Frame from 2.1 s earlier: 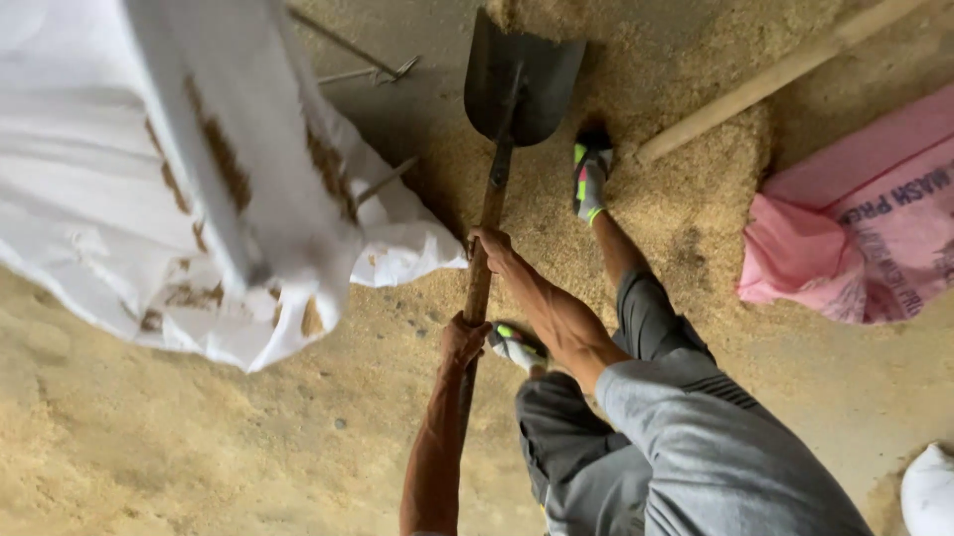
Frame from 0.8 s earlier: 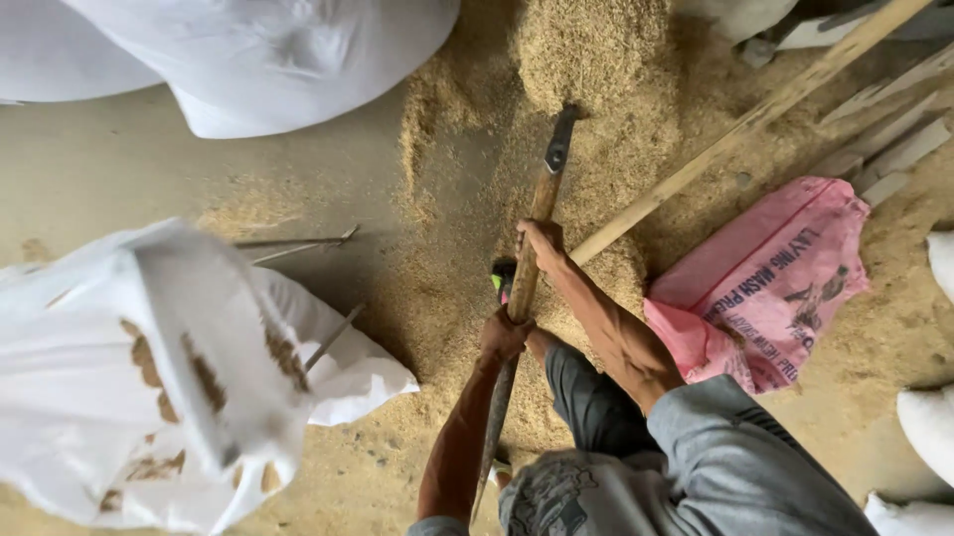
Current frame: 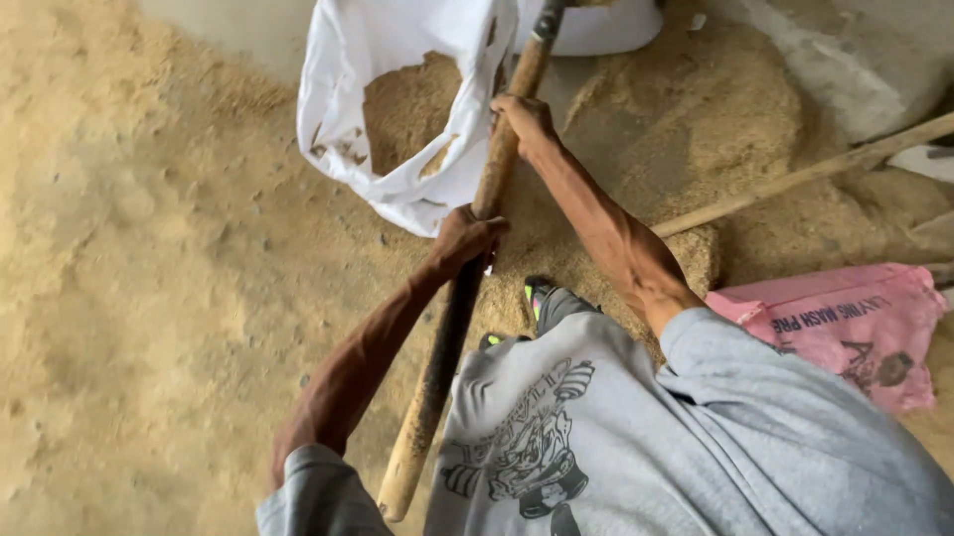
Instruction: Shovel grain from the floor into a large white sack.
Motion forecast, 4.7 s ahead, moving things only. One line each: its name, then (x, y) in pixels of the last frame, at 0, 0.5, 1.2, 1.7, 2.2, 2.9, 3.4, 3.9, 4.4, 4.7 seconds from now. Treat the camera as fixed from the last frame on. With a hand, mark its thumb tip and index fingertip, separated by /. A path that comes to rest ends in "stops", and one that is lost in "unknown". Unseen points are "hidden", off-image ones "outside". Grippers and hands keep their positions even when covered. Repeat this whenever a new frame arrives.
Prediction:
shovel with wooden handle and black blade: (502, 149) (359, 196) (312, 171) (276, 192) (489, 180) (580, 362) (620, 337) (696, 290) (725, 259) (730, 274)
left hand: (508, 223)/(495, 232) (391, 280)/(377, 289) (292, 215)/(274, 203) (259, 297)/(237, 284) (451, 288)/(426, 276) (538, 417)/(524, 405) (587, 395)/(579, 390) (687, 338)/(678, 336) (712, 292)/(699, 288) (707, 305)/(696, 299)
right hand: (497, 101)/(499, 105) (332, 177)/(339, 180) (315, 130)/(320, 139) (272, 147)/(276, 156) (475, 171)/(476, 176) (563, 351)/(561, 355) (606, 333)/(607, 337) (679, 290)/(682, 292) (718, 250)/(716, 252) (724, 264)/(722, 266)

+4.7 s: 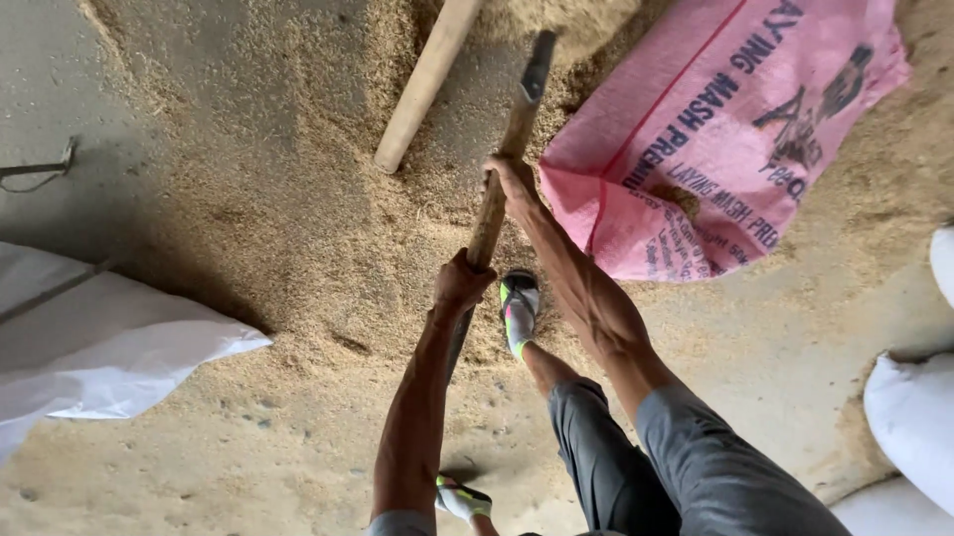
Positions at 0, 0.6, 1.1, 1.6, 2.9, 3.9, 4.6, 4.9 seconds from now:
shovel with wooden handle and black blade: (501, 179) (619, 292) outside outside outside outside (244, 320) (345, 158)
left hand: (493, 271)/(476, 261) (554, 439)/(538, 420) outside outside outside outside (244, 455)/(239, 447) (367, 275)/(355, 277)
right hand: (481, 167)/(484, 166) (571, 309)/(572, 309) outside outside outside outside (229, 315)/(237, 323) (323, 155)/(335, 159)

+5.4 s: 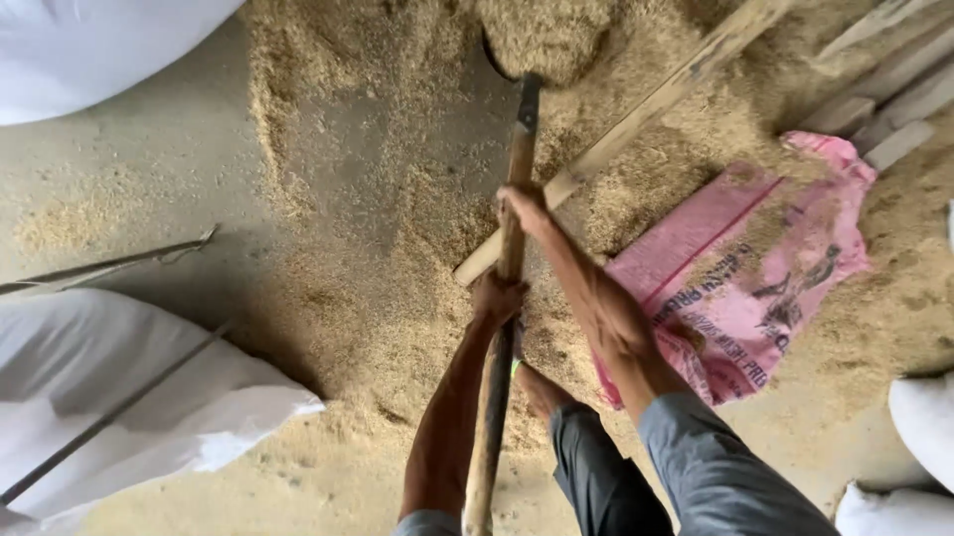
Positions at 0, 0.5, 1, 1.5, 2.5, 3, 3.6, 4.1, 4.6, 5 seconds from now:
shovel with wooden handle and black blade: (514, 205) (495, 276) outside outside outside outside outside outside (369, 385) (418, 274)
left hand: (527, 286)/(511, 284) (503, 399)/(496, 385) outside outside outside outside outside outside (340, 517)/(330, 500) (385, 358)/(370, 355)
right hand: (496, 196)/(498, 197) (473, 274)/(478, 278) outside outside outside outside outside outside (343, 380)/(346, 382) (398, 266)/(398, 273)

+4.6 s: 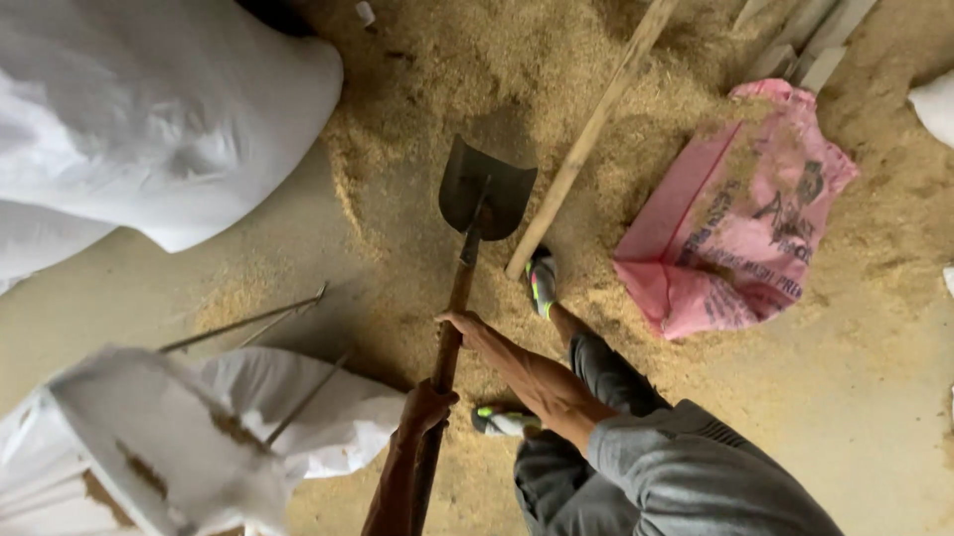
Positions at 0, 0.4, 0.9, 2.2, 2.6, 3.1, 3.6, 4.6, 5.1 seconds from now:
shovel with wooden handle and black blade: (455, 313) (468, 238) (537, 121) (500, 204) (450, 263) (372, 478) outside outside outside
left hand: (458, 396)/(448, 391) (461, 293)/(450, 297) (529, 151)/(516, 151) (508, 255)/(488, 254) (485, 326)/(463, 320) outside outside outside outside
right hand: (436, 318)/(438, 322) (453, 238)/(455, 245) (537, 105)/(538, 110) (481, 203)/(489, 210) (430, 260)/(443, 266) (349, 458)/(365, 453) outside outside outside

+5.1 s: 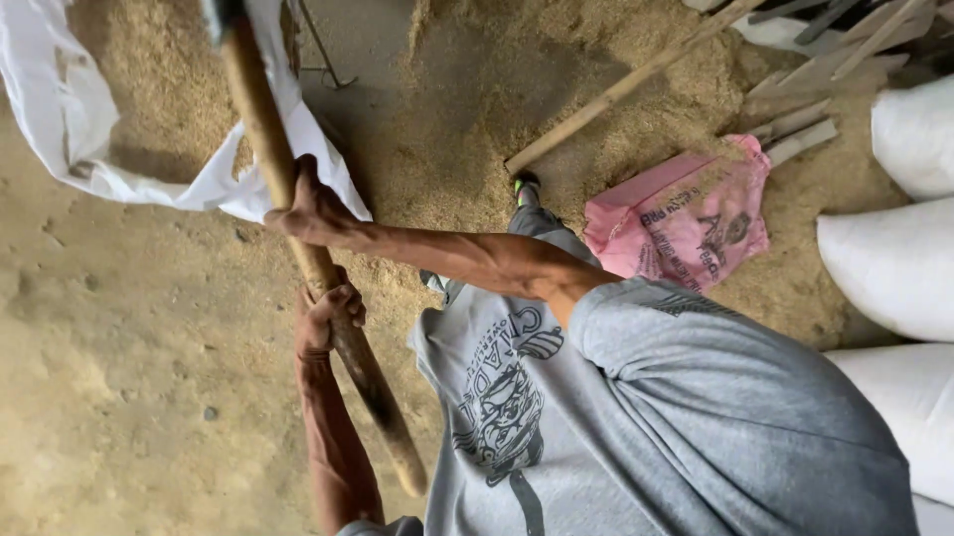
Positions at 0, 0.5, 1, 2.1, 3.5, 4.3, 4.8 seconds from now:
shovel with wooden handle and black blade: (286, 194) (468, 119) (515, 124) (543, 54) (501, 4) (286, 233) (269, 245)
left hand: (346, 290)/(344, 276) (469, 191)/(456, 185) (516, 167)/(500, 171) (542, 106)/(524, 102) (521, 112)/(501, 115) (366, 322)/(368, 318) (333, 326)/(347, 315)
right hand: (314, 196)/(357, 150) (446, 112)/(457, 114) (495, 128)/(496, 134) (533, 40)/(534, 50) outside/(478, 6) (254, 215)/(273, 193) (250, 239)/(277, 158)

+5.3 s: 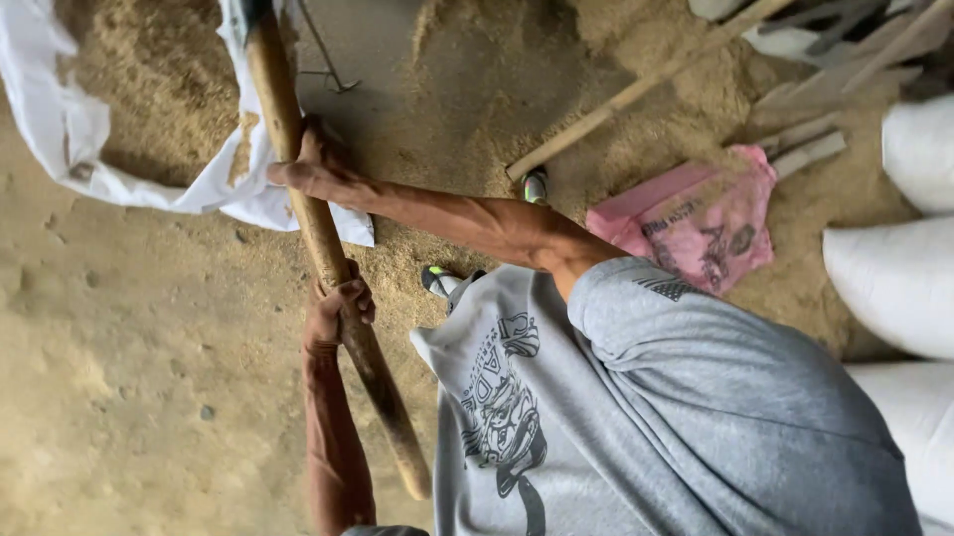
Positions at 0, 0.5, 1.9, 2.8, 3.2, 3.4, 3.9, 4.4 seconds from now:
shovel with wooden handle and black blade: (301, 176) (516, 113) (609, 90) (621, 47) (589, 33) (540, 24) (363, 162) (304, 261)
left hand: (358, 285)/(355, 273) (511, 194)/(496, 191) (614, 109)/(599, 114) (619, 103)/(597, 95) (594, 110)/(566, 111) (556, 120)/(529, 114) (419, 254)/(393, 239) (362, 340)/(365, 321)
right hand: (359, 148)/(371, 133) (494, 102)/(502, 103) (598, 80)/(599, 87) (607, 45)/(613, 49) (573, 15)/(580, 26) (519, 18)/(526, 28) (331, 122)/(349, 131) (283, 258)/(309, 189)

